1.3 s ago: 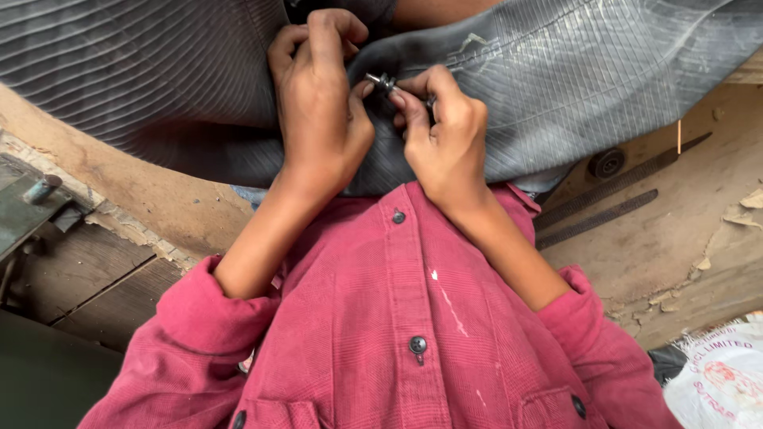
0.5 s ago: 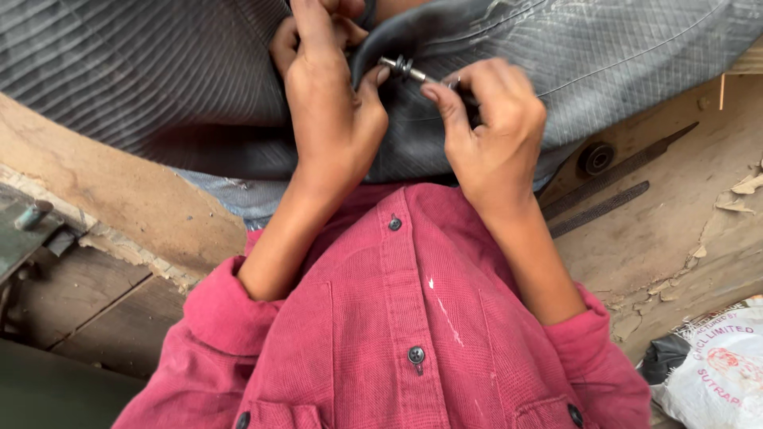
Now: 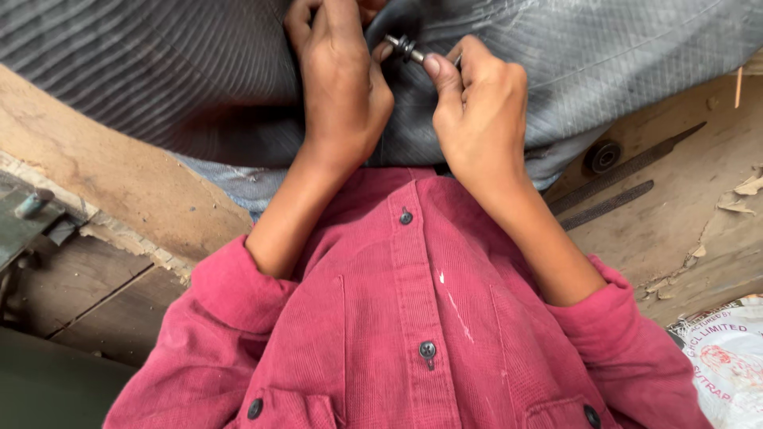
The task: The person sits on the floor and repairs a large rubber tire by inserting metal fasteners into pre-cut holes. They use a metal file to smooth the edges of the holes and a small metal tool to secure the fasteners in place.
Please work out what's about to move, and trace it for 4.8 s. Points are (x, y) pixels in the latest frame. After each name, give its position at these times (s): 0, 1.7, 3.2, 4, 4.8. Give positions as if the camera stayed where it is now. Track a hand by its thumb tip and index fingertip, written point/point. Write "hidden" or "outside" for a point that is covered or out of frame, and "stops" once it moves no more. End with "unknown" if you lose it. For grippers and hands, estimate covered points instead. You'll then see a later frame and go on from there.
large gray ribbed rubber tire: (411, 113) (293, 81) (411, 109) (434, 104) (399, 112)
metal pin fastener with black washers: (407, 49) (404, 39) (424, 70) (423, 55) (398, 62)
left hand: (369, 47)/outside (380, 45)/(376, 6) (375, 52)/(378, 38) (399, 79)/(383, 50) (379, 72)/(372, 49)
right hand: (431, 54)/(451, 84) (419, 53)/(436, 44) (439, 78)/(466, 75) (438, 59)/(453, 56) (410, 59)/(428, 64)

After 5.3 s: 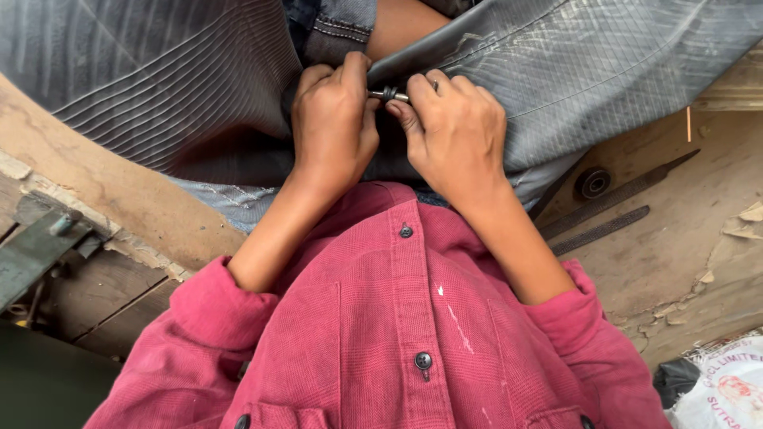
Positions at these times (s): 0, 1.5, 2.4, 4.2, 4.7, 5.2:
large gray ribbed rubber tire: (389, 143) (280, 93) (395, 80) (411, 73) (401, 75) (387, 84)
metal pin fastener with black washers: (390, 94) (380, 32) (404, 25) hidden hidden hidden
left hand: (367, 99)/(367, 73) (360, 33)/(350, 23) (369, 35)/(356, 2) (386, 39)/outside (342, 47)/(344, 11) (346, 39)/(340, 34)
right hand: (393, 103)/(415, 98) (392, 34)/(418, 51) (413, 24)/(446, 25) unknown

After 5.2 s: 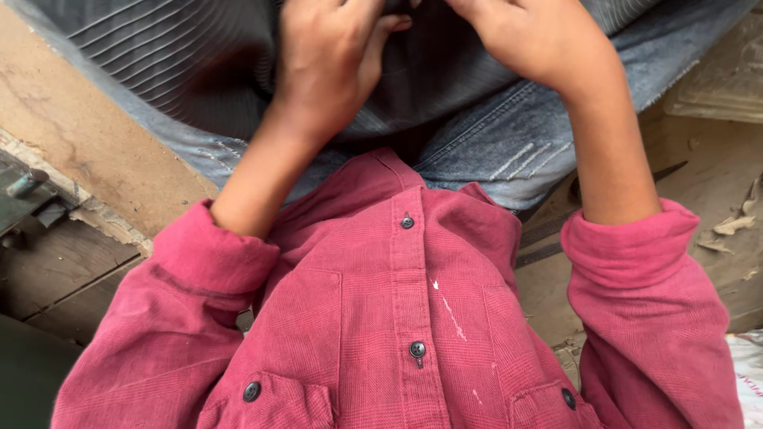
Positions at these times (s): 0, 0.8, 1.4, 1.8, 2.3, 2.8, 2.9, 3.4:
large gray ribbed rubber tire: (423, 66) (424, 86) (425, 96) (427, 102) (417, 102) (419, 91) (423, 101) (429, 85)
metal pin fastener with black washers: hidden (428, 19) (436, 54) (431, 52) (424, 46) (435, 50) (436, 56) (428, 31)
left hand: (393, 19)/(388, 13) (390, 35)/(389, 22) (407, 61)/(394, 9) (417, 66)/outside (400, 44)/(406, 3) (412, 59)/outside (414, 76)/outside (417, 58)/(398, 8)
right hand: (456, 6)/(458, 9) (428, 30)/(447, 44) (435, 60)/(460, 68) (437, 58)/(454, 58) (426, 53)/(449, 68) (449, 62)/(462, 57) (453, 60)/(468, 53) (460, 30)/(471, 23)

